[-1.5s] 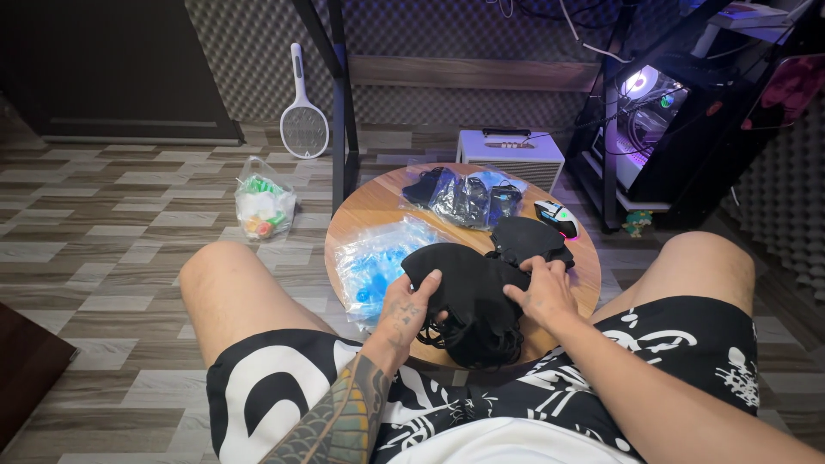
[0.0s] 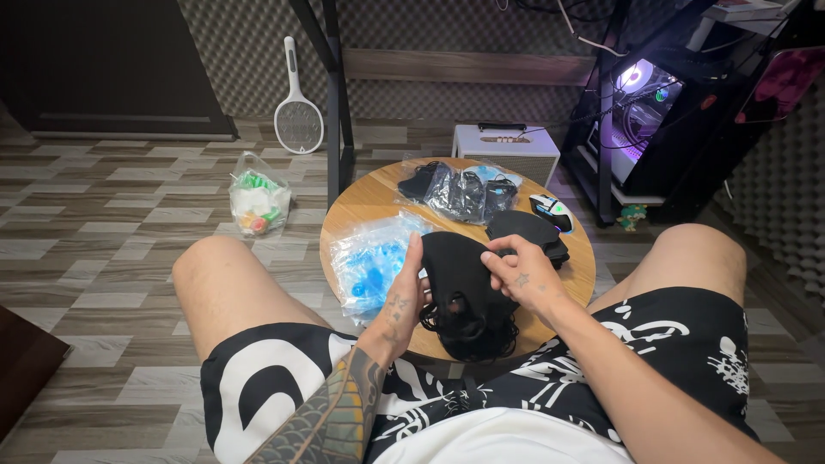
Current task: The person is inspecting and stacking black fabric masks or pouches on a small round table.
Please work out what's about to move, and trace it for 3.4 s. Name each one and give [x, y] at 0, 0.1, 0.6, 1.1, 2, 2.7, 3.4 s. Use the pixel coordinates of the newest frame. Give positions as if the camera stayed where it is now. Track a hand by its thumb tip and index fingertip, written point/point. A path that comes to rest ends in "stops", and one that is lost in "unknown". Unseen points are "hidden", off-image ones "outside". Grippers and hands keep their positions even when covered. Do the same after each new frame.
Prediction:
stack of black fabric masks: [454, 281] [452, 281] [457, 275] [455, 275] [423, 265] [430, 271] [451, 278]
black fabric mask: hidden hidden hidden hidden [488, 286] [462, 267] hidden
left hand: [425, 234]/[447, 254] [438, 242]/[444, 255] [409, 234]/[433, 232] [458, 250]/[454, 253] [414, 253]/[412, 263] [438, 250]/[435, 260] [437, 237]/[444, 255]
right hand: [486, 259]/[488, 250] [487, 259]/[489, 250] [485, 244]/[479, 240] [481, 236]/[474, 236] [509, 279]/[525, 266] [473, 244]/[481, 238] [476, 241]/[470, 244]

